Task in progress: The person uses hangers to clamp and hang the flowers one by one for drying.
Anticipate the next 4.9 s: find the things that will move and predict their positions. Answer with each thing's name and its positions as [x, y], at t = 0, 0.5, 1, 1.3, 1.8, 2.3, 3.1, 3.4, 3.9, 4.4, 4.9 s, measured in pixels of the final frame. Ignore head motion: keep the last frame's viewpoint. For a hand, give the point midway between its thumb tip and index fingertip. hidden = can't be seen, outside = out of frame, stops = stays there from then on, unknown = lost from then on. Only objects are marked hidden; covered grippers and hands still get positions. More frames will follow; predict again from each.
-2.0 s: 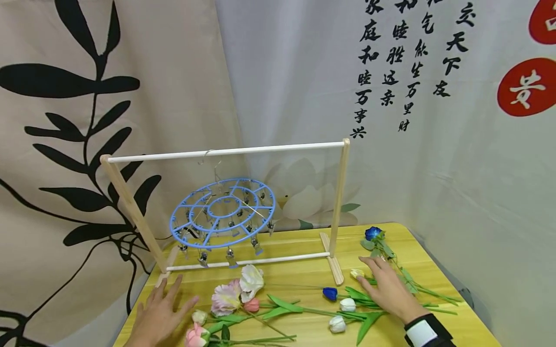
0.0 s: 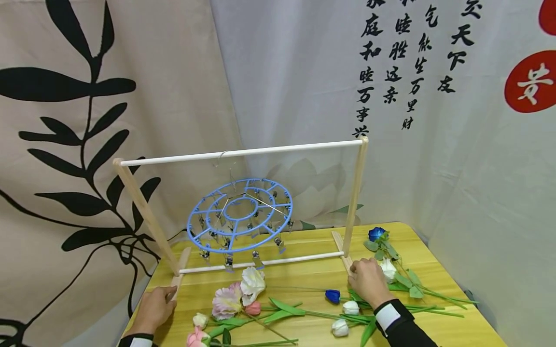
wooden rack with white rods: [242, 152] [257, 152] [265, 153] [267, 153] [267, 156] stops
round blue clip hanger: [241, 210] [247, 210] [256, 211] [257, 213] [258, 214] [255, 221] stops
blue rose: [384, 245] [384, 245] [384, 245] [384, 245] [384, 245] [384, 245] [384, 245] [384, 245] [384, 245] [378, 248] [373, 240]
left hand: [172, 296] [181, 295] [185, 297] [186, 299] [185, 304] [183, 312] [182, 314] [186, 314] [208, 310] [234, 317] [241, 323]
right hand: [346, 274] [354, 272] [361, 277] [363, 278] [365, 282] [366, 287] [367, 286] [376, 277] [412, 279] [409, 278] [398, 271]

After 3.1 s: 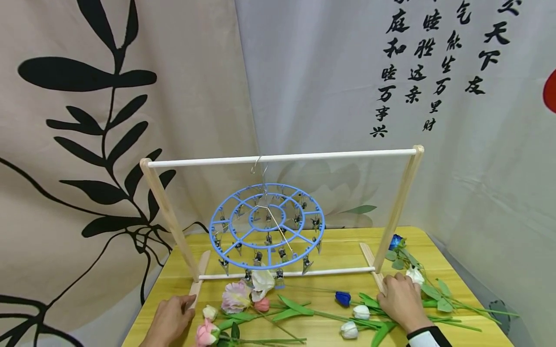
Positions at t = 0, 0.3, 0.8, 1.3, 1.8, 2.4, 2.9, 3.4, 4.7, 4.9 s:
blue rose: [402, 253] [402, 253] [402, 253] [394, 254] [388, 245] [406, 236] [412, 233] [396, 256] [347, 266] [349, 268]
left hand: [192, 305] [196, 306] [217, 304] [243, 312] [249, 319] [258, 319] [282, 310] [306, 303] [302, 304] [302, 304]
right hand: [378, 291] [388, 282] [426, 286] [422, 285] [412, 277] [411, 264] [389, 260] [354, 274] [328, 290] [326, 290]

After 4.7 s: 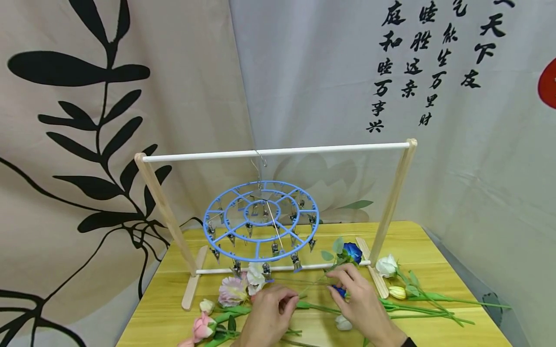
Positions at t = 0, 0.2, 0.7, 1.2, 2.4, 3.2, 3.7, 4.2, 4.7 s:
blue rose: [340, 260] [341, 262] [347, 261] [356, 261] [315, 294] [314, 309] [309, 293] [300, 299] [287, 300]
left hand: [297, 298] [296, 297] [297, 298] [293, 294] [273, 265] [280, 265] [280, 267] [277, 262] [280, 262]
right hand: [323, 284] [321, 284] [324, 284] [328, 281] [322, 268] [310, 270] [304, 269] [301, 271] [292, 273]

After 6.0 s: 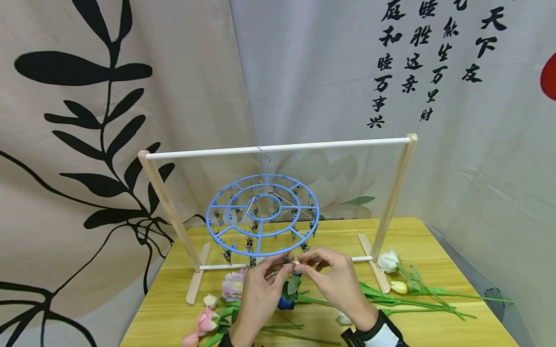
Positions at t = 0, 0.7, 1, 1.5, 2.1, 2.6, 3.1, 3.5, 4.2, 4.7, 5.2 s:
blue rose: [290, 288] [284, 288] [278, 291] [269, 291] [261, 290] [257, 286] [236, 289] stops
white rose: [397, 266] [397, 266] [397, 266] [399, 268] [396, 266] [377, 267] [330, 284] [316, 301] [308, 299] [309, 296] [300, 302]
left hand: [288, 258] [284, 259] [279, 260] [270, 261] [253, 268] [247, 269] [298, 287] [313, 286] [304, 290] [306, 288] [276, 280]
right hand: [294, 264] [352, 264] [398, 265] [419, 287] [420, 286] [399, 279] [349, 277] [323, 286] [324, 278] [327, 268] [327, 269]

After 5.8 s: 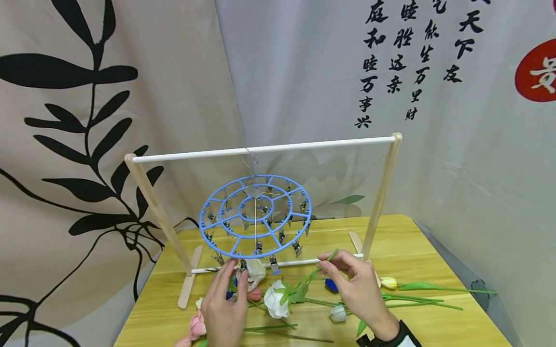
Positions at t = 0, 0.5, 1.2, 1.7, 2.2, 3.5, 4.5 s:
white rose: [290, 293] [285, 296] [271, 294] [266, 291] [265, 289] [270, 292] [255, 286]
left hand: [239, 266] [247, 263] [259, 265] [262, 262] [263, 261] [265, 263] [250, 264]
right hand: [319, 267] [310, 266] [295, 266] [288, 265] [287, 265] [284, 262] [289, 269]

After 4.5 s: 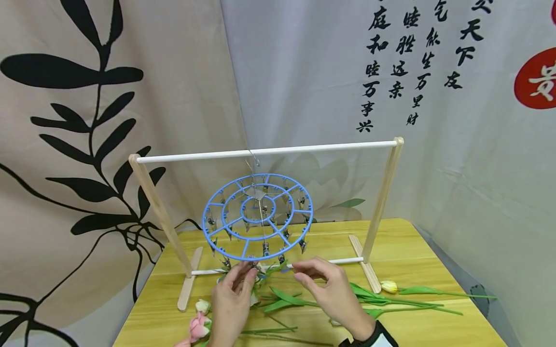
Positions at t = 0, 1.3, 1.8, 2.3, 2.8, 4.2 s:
white rose: [259, 286] [242, 281] [251, 285] stops
yellow tulip: [415, 290] [404, 290] [403, 281] [365, 275] [329, 287] [310, 284]
left hand: [252, 265] [245, 289] [266, 299] [291, 303] [309, 296] [293, 297]
right hand: [291, 271] [396, 293] [391, 281] [348, 281] [312, 301] [335, 267]

